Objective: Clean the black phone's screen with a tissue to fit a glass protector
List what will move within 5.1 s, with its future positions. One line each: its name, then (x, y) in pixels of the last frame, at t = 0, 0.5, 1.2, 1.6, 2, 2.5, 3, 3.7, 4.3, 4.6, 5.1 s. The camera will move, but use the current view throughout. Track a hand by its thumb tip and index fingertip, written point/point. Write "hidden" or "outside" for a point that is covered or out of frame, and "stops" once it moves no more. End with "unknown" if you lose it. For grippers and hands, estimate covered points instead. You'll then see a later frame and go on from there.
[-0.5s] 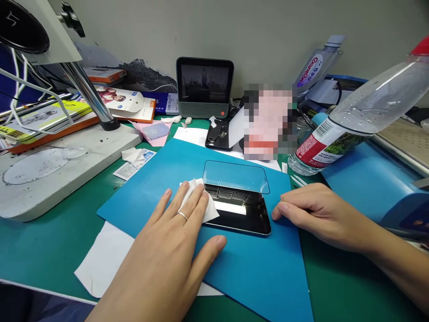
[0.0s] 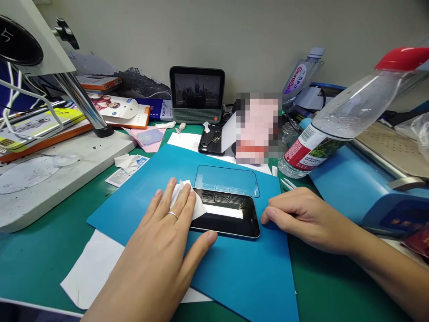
white tissue: (189, 197) (194, 196) (243, 204) (235, 221) (193, 215) (219, 202) (241, 207) (209, 219) (220, 204) (243, 203) (231, 206)
left hand: (213, 231)/(200, 191) (223, 227)/(203, 192) (287, 263)/(264, 208) (269, 282)/(252, 222) (213, 247)/(206, 204) (249, 239)/(225, 195) (278, 252)/(264, 209) (229, 261)/(225, 214) (254, 246)/(231, 199) (306, 268)/(264, 209) (266, 244)/(239, 201)
right hand: (264, 208)/(273, 232) (263, 212)/(275, 236) (263, 212)/(295, 229) (263, 209)/(272, 231) (261, 207)/(269, 229) (262, 211)/(279, 234) (264, 215)/(295, 230) (263, 207)/(273, 230) (262, 209)/(277, 232) (264, 209)/(292, 228) (265, 214)/(298, 230)

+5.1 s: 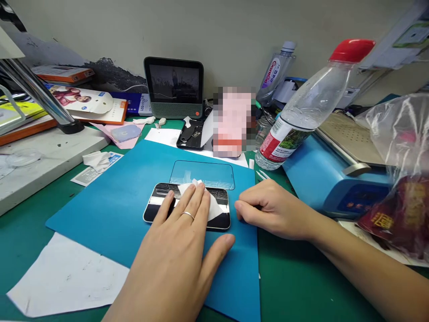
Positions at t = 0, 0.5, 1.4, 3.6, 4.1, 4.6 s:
white tissue: (202, 198) (163, 198) (212, 199) (216, 211) (217, 212) (218, 197)
left hand: (231, 231)/(213, 193) (185, 236)/(180, 194) (246, 246)/(232, 198) (235, 247)/(229, 207) (236, 248)/(229, 206) (254, 247)/(229, 200)
right hand: (234, 203)/(263, 216) (232, 201)/(250, 223) (231, 204)/(259, 220) outside unknown

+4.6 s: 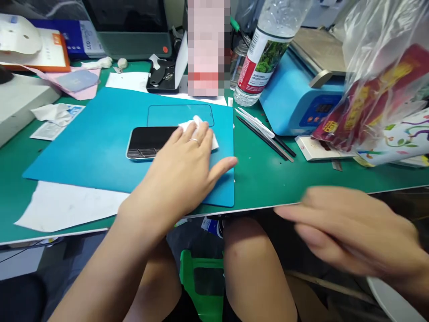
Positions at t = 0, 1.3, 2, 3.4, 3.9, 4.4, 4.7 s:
white tissue: (199, 130) (168, 134) (140, 139) (144, 135) (153, 139) (156, 141) (165, 143)
green plastic stool: (202, 282) (202, 282) (202, 282) (202, 282) (200, 265) (198, 254) (208, 250)
left hand: (232, 161)/(211, 134) (194, 162)/(180, 133) (164, 167)/(162, 142) (169, 164)/(166, 134) (176, 174)/(170, 123) (167, 165)/(176, 142) (176, 169)/(179, 146)

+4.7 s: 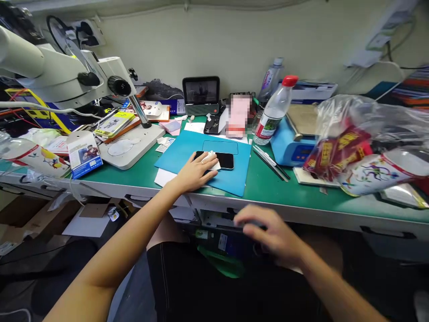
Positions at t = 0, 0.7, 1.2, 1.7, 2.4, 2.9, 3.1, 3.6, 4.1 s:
white tissue: (212, 160) (225, 158) (212, 157) (210, 157) (220, 156) (228, 156) (223, 157) (218, 157) (225, 155)
left hand: (215, 174)/(218, 162) (228, 173)/(231, 161) (216, 169)/(218, 157) (221, 166)/(215, 157) (227, 167)/(225, 158) (243, 169)/(235, 157) (236, 170)/(228, 157) (231, 170)/(224, 158) (241, 171)/(235, 158)
right hand: (237, 226)/(231, 223) (227, 169)/(226, 147) (226, 168)/(226, 148) (227, 168)/(225, 147) (228, 170)/(225, 147) (230, 167)/(227, 146) (231, 168)/(228, 147) (228, 170)/(225, 149) (229, 167)/(226, 149)

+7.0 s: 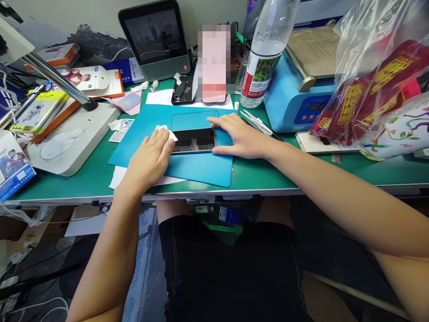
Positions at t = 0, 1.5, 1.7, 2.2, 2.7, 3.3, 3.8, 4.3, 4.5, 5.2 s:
white tissue: (166, 134) (168, 134) (159, 137) (163, 137) (194, 119) (171, 138) (155, 142) (156, 146) (155, 147) (151, 143)
left hand: (173, 139)/(172, 130) (176, 143)/(174, 131) (161, 148)/(166, 140) (168, 149)/(170, 136) (237, 148)/(211, 124) (186, 157)/(183, 141) (166, 125)/(165, 118) (184, 119)/(184, 109) (186, 117)/(185, 107) (175, 102)/(176, 95)
right hand: (212, 151)/(202, 122) (213, 143)/(206, 117) (217, 127)/(212, 102) (198, 137)/(191, 122) (204, 125)/(198, 111) (215, 122)/(216, 86) (209, 114)/(209, 95) (207, 110)/(211, 97) (207, 110)/(211, 97) (217, 101)/(215, 104)

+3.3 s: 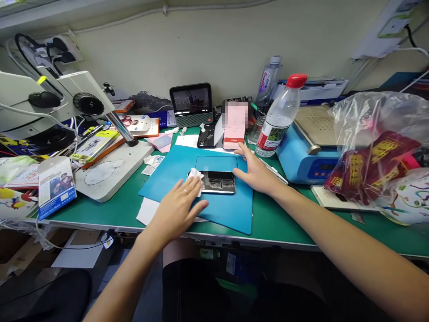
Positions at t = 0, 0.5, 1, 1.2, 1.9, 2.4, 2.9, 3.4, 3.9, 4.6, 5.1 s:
white tissue: (195, 179) (178, 179) (179, 183) (178, 184) (178, 182) (178, 180) (176, 185) hidden hidden hidden hidden
clear glass screen protector: (216, 164) (216, 164) (216, 164) (217, 163) (215, 161) (216, 164) (211, 171) (210, 176) stops
left hand: (208, 199)/(204, 182) (191, 166)/(190, 160) (206, 163)/(206, 154) (208, 161)/(208, 153) (203, 151)/(203, 145) (204, 164)/(204, 160) (207, 174)/(206, 167) (207, 181)/(207, 169) (207, 185)/(210, 170) (194, 189)/(197, 168) (192, 188)/(195, 171)
right hand: (233, 169)/(235, 141) (229, 162)/(228, 146) (228, 160)/(229, 148) (228, 160)/(230, 147) (237, 155)/(234, 155) (237, 158)/(236, 162) (233, 172)/(230, 174) (232, 180)/(231, 183) (226, 183)/(223, 164) (227, 188)/(222, 166) (225, 190)/(221, 166)

